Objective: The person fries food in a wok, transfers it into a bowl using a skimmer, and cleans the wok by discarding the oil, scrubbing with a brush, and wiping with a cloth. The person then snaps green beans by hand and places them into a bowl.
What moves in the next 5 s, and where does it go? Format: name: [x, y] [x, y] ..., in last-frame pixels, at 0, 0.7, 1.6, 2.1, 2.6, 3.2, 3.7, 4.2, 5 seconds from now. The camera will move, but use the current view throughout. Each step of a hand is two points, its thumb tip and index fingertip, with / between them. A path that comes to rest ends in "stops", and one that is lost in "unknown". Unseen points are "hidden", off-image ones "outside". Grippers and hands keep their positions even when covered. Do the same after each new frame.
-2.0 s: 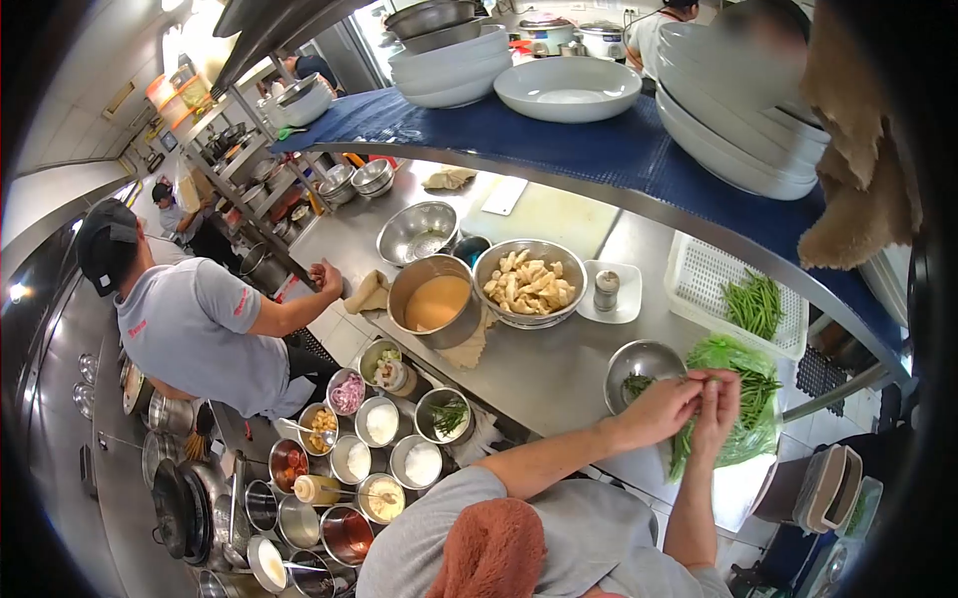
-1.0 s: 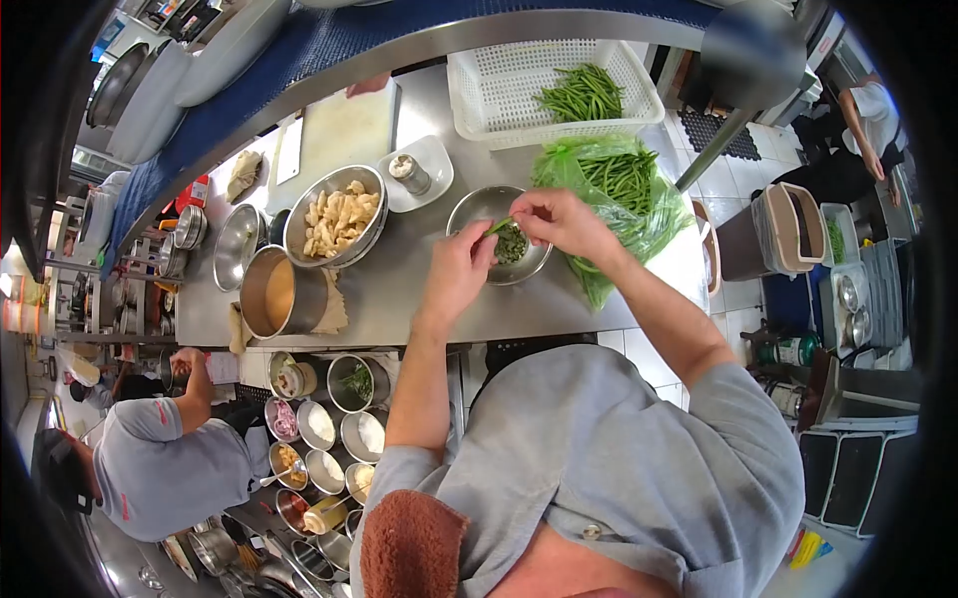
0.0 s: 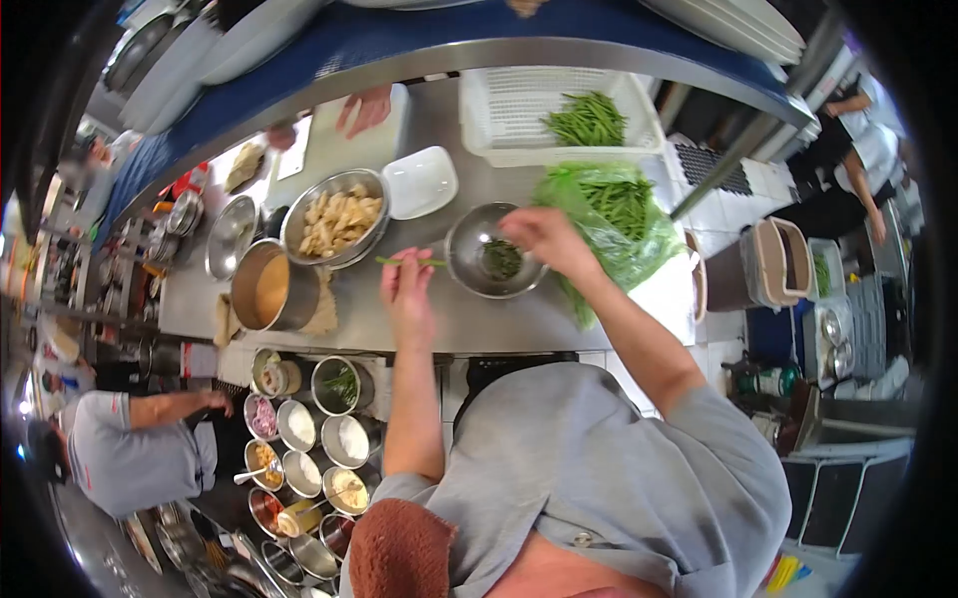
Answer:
small bunch of trimmed green beans: [409, 262] hidden hidden [439, 585] outside [473, 556] [499, 492] [522, 476] [585, 351]
left hand: [408, 259]/[412, 250] [502, 311]/[499, 298] [451, 526]/[442, 511] outside/[427, 594] outside [479, 567]/[478, 561] [505, 498]/[503, 486] [534, 463]/[528, 478] [607, 339]/[605, 324]
right hand: [518, 220]/[512, 217] [615, 186]/[614, 169] [465, 485]/[466, 485] [452, 563]/[458, 561] [431, 559]/[428, 559] [475, 553]/[480, 550] [522, 303]/[511, 293] [626, 204]/[623, 200] [664, 266]/[660, 257]

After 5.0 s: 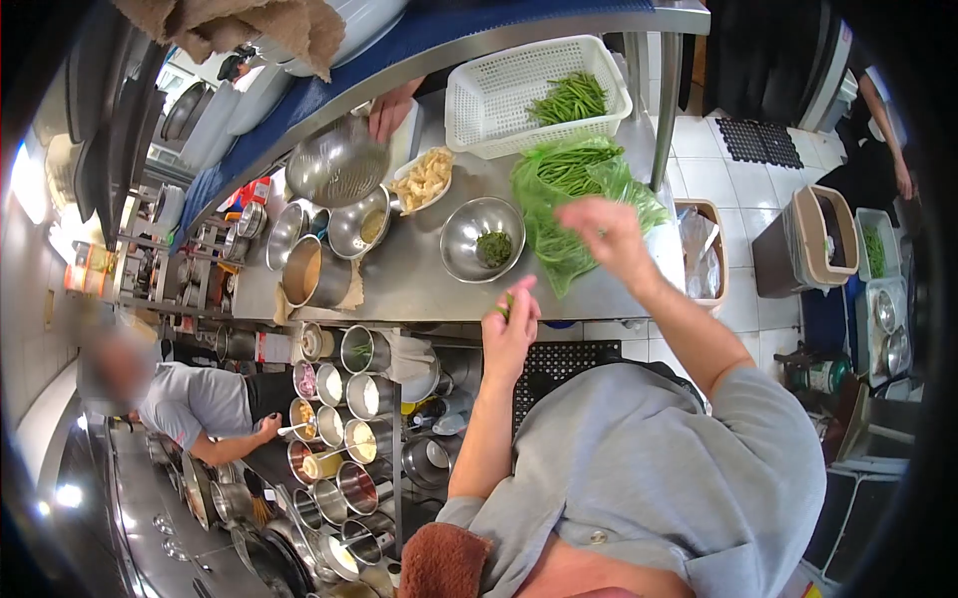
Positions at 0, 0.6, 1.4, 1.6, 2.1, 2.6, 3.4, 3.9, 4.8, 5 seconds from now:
small bunch of trimmed green beans: [506, 306] [425, 295] [450, 310] [452, 309] [428, 316] [475, 288] [415, 275] [412, 276] [471, 276] [472, 279]
left hand: [524, 295]/[533, 283] [438, 284]/[439, 279] [451, 308]/[454, 298] [455, 306]/[457, 297] [423, 287]/[436, 297] [491, 272]/[495, 267] [425, 251]/[435, 245] [425, 250]/[435, 245] [472, 269]/[471, 260] [479, 266]/[480, 258]
right hand: [574, 221]/[562, 211] [497, 297]/[495, 296] [460, 306]/[467, 304] [466, 298]/[472, 299] [559, 173]/[551, 166] [568, 161]/[564, 153] [495, 265]/[497, 261] [497, 264]/[495, 259] [481, 262]/[484, 257] [489, 260]/[489, 257]

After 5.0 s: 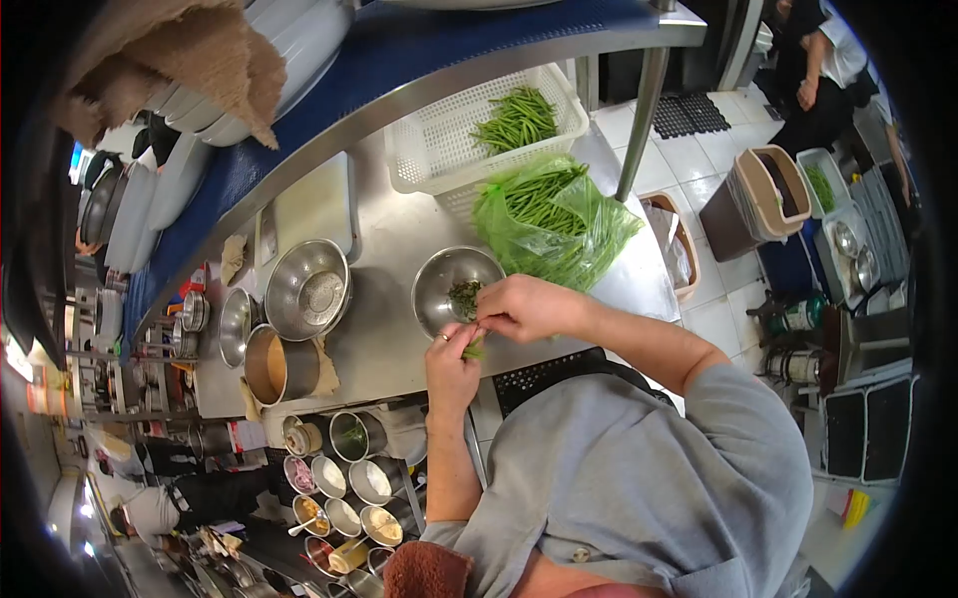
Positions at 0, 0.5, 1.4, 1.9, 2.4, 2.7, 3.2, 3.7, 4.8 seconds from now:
small bunch of trimmed green beans: [472, 350] [407, 381] [486, 324] [455, 308] [461, 328] [451, 376] [459, 335] [411, 352] [456, 380]
green bean: hidden hidden hidden hidden hidden hidden [524, 314] [460, 335] [465, 360]
left hand: [476, 334]/[475, 325] [395, 346]/[414, 346] [508, 311]/[514, 303] [484, 302]/[492, 299] [489, 317]/[493, 322] [477, 364]/[474, 382] [485, 316]/[495, 307] [426, 325]/[436, 322] [463, 365]/[459, 355]
right hand: [488, 327]/[487, 322] [488, 263]/[470, 252] [552, 231]/[545, 213] [824, 388]/[820, 390] [660, 271]/[657, 267] [531, 229]/[527, 221] [523, 286]/[516, 279] [493, 338]/[491, 336] [483, 356]/[487, 349]

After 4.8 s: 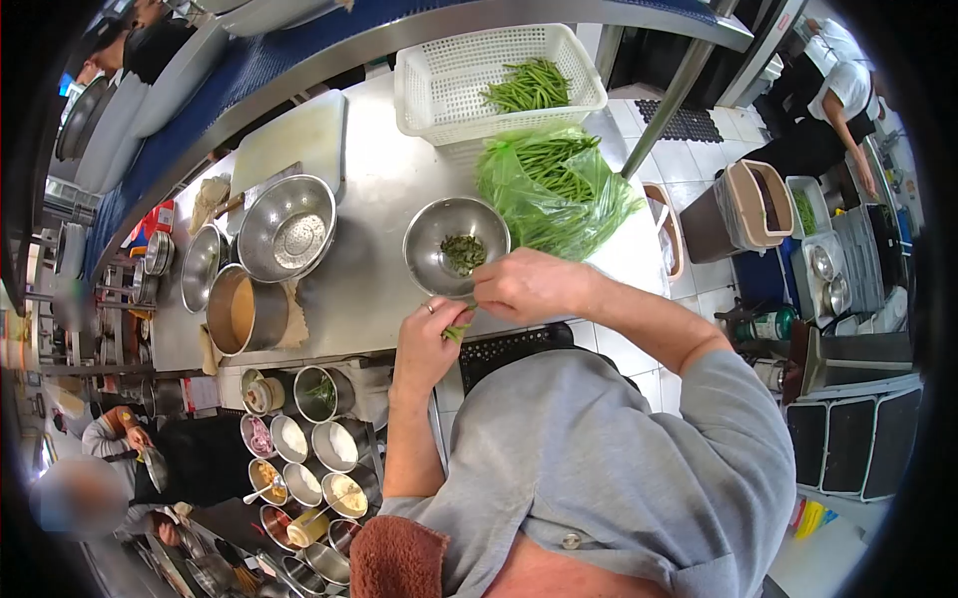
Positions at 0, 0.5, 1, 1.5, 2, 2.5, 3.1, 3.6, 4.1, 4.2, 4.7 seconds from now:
small bunch of trimmed green beans: [455, 330] [403, 326] [434, 287] [442, 261] [413, 273] [412, 270] [419, 267] [388, 253] [433, 98] [469, 81] [464, 100]
green bean: hidden hidden hidden [459, 243] [411, 223] [428, 228] [416, 246] hidden hidden hidden hidden
left hand: [463, 314]/[461, 303] [400, 285]/[412, 288] [455, 265]/[463, 264] [438, 262]/[428, 249] [427, 254]/[433, 257] [422, 239]/[430, 246] [427, 239]/[434, 244] [406, 223]/[417, 218] [442, 68]/[448, 75] [455, 49]/[458, 53] [423, 248]/[407, 233]
right hand: [490, 304]/[494, 298] [516, 167]/[509, 161] [554, 129]/[553, 122] [489, 230]/[487, 231] [474, 203]/[469, 209] [466, 243]/[465, 253] [441, 247]/[443, 250] [441, 246]/[438, 237] [561, 183]/[548, 157] [560, 210]/[542, 180] [542, 212]/[523, 181]

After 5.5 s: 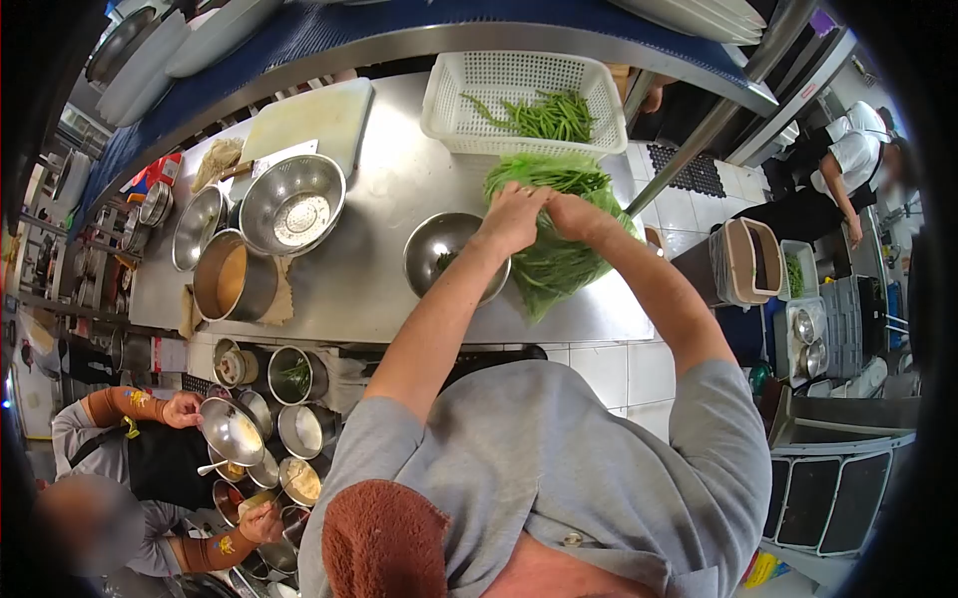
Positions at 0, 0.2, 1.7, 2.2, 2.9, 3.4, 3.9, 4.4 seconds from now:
green plastic bag of beans: [557, 227] [560, 226] [552, 228] [554, 227] [553, 216] [562, 210] stops
left hand: [532, 218]/[543, 192] [520, 222]/[525, 196] [436, 259]/[438, 241] [441, 264]/[446, 244] [540, 265]/[558, 242] [542, 251]/[548, 227] [541, 238]/[547, 219] [542, 238]/[552, 215]
right hand: [552, 220]/[545, 205] [565, 208]/[553, 186] [539, 207]/[527, 178] [540, 196]/[525, 175] [541, 199]/[529, 171] [556, 190]/[538, 161] [573, 185]/[566, 166] [603, 165]/[600, 137]

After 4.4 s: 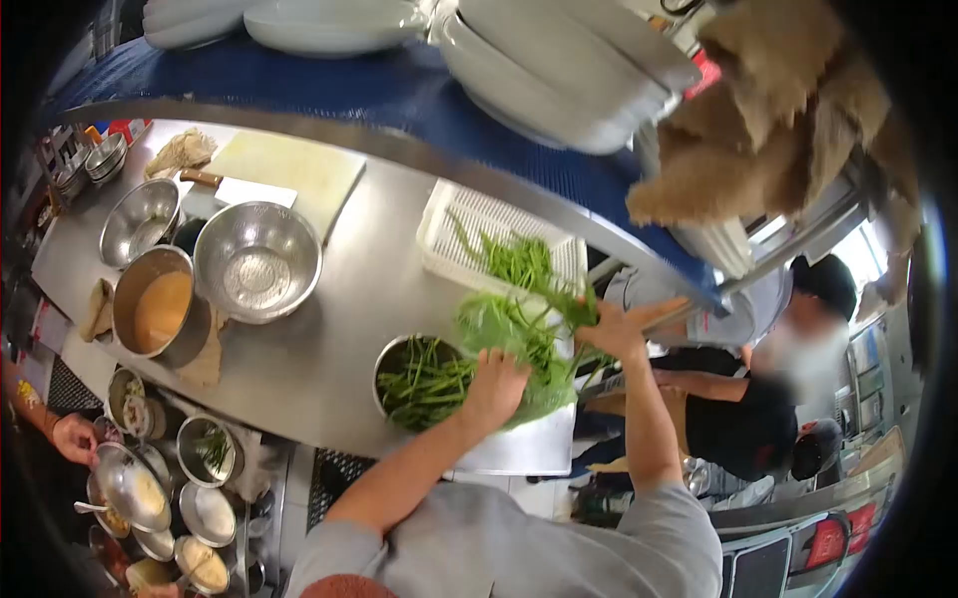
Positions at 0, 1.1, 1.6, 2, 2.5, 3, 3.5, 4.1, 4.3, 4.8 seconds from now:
green bean: hidden [572, 465] [535, 449] [538, 448] [542, 448] [542, 448] [542, 448] [542, 448] hidden hidden
left hand: [513, 385]/[525, 366] [416, 381]/[383, 353] [408, 373]/[388, 350] [403, 384]/[365, 354] [387, 385]/[363, 360] [325, 367]/[288, 340] [561, 446]/[570, 433] [563, 435]/[561, 431] [475, 408]/[475, 401] [480, 426]/[478, 416]
right hand: [580, 333]/[580, 306] [461, 406]/[458, 360] [552, 456]/[555, 448] [586, 394]/[593, 390] [688, 430]/[687, 428] [697, 379]/[699, 376] [533, 508]/[533, 508] [579, 394]/[579, 389] [602, 400]/[597, 401] [766, 305]/[786, 281]

